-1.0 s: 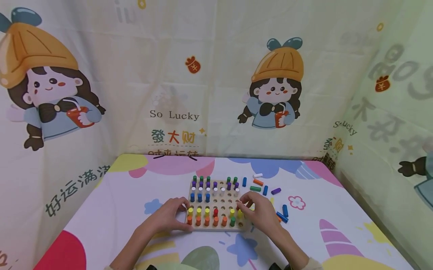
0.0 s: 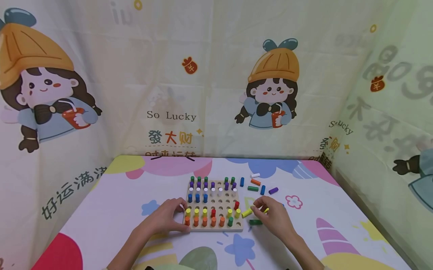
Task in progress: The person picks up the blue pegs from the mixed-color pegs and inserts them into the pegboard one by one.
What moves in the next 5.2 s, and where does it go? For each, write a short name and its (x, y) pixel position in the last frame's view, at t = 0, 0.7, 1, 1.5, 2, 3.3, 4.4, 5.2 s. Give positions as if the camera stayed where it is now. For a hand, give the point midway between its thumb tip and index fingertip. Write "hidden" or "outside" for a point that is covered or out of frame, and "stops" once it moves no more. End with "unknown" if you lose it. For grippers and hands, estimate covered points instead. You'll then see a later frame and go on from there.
blue peg: (279, 216) (279, 216) (279, 216) (279, 216) (278, 215) (280, 212) (265, 206) (250, 200)
right hand: (253, 211) (266, 212) (271, 215) (278, 220) (282, 223) (286, 219) (270, 212) (254, 206)

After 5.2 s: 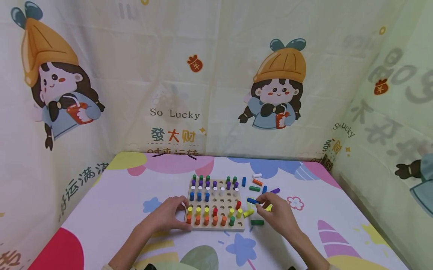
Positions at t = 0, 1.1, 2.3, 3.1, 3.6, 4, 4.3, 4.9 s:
blue peg: (252, 201) (232, 196) (217, 197) stops
right hand: (256, 207) (235, 201) (219, 201) (216, 198) (214, 197) (221, 196) (226, 197) (238, 201)

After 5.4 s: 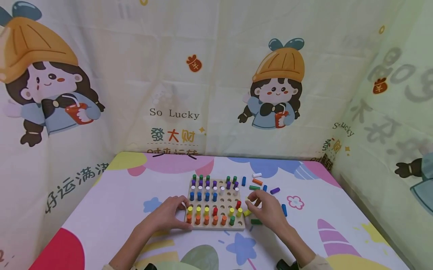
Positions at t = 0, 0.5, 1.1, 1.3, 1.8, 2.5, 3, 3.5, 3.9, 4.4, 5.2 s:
blue peg: (284, 210) (284, 210) (284, 210) (284, 210) (284, 210) (284, 208) (285, 208) (284, 209) (285, 208) (278, 203) (266, 199)
right hand: (248, 205) (256, 206) (266, 208) (270, 209) (278, 211) (285, 213) (286, 216) (287, 217) (288, 215) (282, 211) (270, 206)

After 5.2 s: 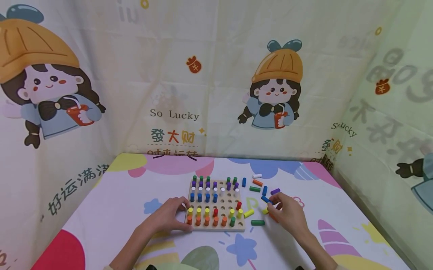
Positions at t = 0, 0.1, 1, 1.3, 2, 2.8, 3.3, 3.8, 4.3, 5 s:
blue peg: (266, 200) (264, 199) (248, 195) (242, 194) (232, 196) (225, 199) stops
right hand: (270, 206) (268, 205) (252, 200) (246, 200) (236, 200) (227, 203) (224, 201) (221, 197) (229, 197) (242, 194)

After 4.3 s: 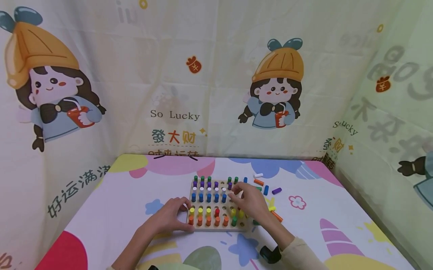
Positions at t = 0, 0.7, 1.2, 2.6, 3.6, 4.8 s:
right hand: (230, 197) (243, 194) (252, 194) (267, 195) (268, 197) (267, 193)

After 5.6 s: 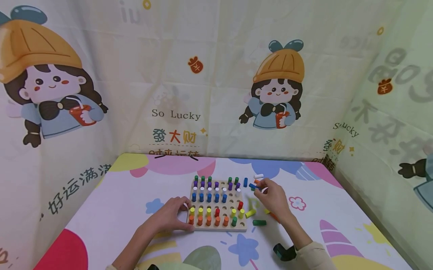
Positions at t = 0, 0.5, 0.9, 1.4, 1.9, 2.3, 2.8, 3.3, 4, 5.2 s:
blue peg: (254, 187) (246, 190) (240, 193) (235, 198) (233, 200) stops
right hand: (257, 191) (250, 194) (243, 196) (237, 197) (234, 198) (232, 198) (233, 197) (240, 194) (249, 192) (247, 187)

